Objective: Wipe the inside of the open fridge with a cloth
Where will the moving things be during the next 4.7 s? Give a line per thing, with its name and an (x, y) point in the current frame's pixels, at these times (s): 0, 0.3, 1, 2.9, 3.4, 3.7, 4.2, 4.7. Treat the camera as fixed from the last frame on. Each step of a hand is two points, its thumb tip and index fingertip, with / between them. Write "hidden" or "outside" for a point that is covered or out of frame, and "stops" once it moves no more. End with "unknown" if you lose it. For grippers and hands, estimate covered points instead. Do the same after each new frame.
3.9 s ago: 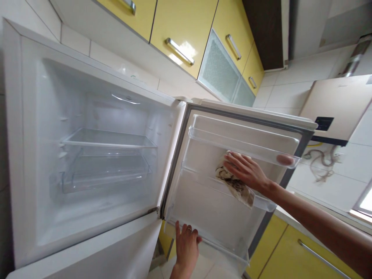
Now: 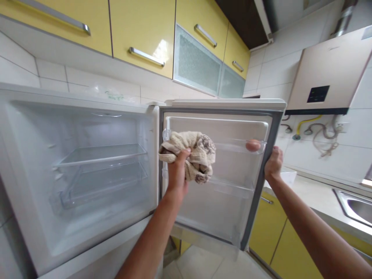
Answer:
beige patterned cloth: (191, 154) (161, 110) (221, 126) (124, 155) (77, 247) (77, 265) (91, 278) (103, 273)
left hand: (191, 149)/(184, 142) (172, 116)/(161, 106) (219, 135)/(221, 132) (124, 163)/(116, 155) (81, 247)/(70, 246) (80, 260)/(71, 260) outside/(95, 265) outside/(87, 274)

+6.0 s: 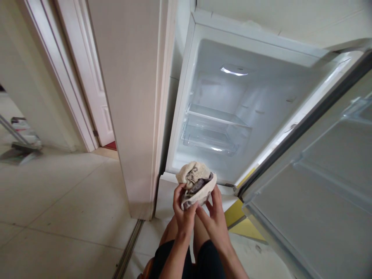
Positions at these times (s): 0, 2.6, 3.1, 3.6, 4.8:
beige patterned cloth: (196, 184) hidden hidden (182, 154) hidden
left hand: (196, 198)/(185, 186) (178, 136)/(171, 137) (180, 135)/(170, 136) stops

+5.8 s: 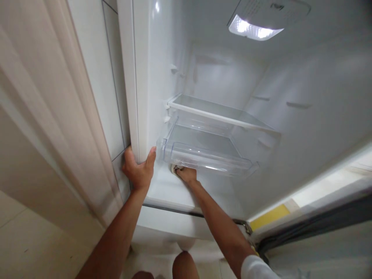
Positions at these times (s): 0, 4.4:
beige patterned cloth: (176, 168) (230, 162)
right hand: (178, 168)/(180, 165) (233, 163)/(233, 160)

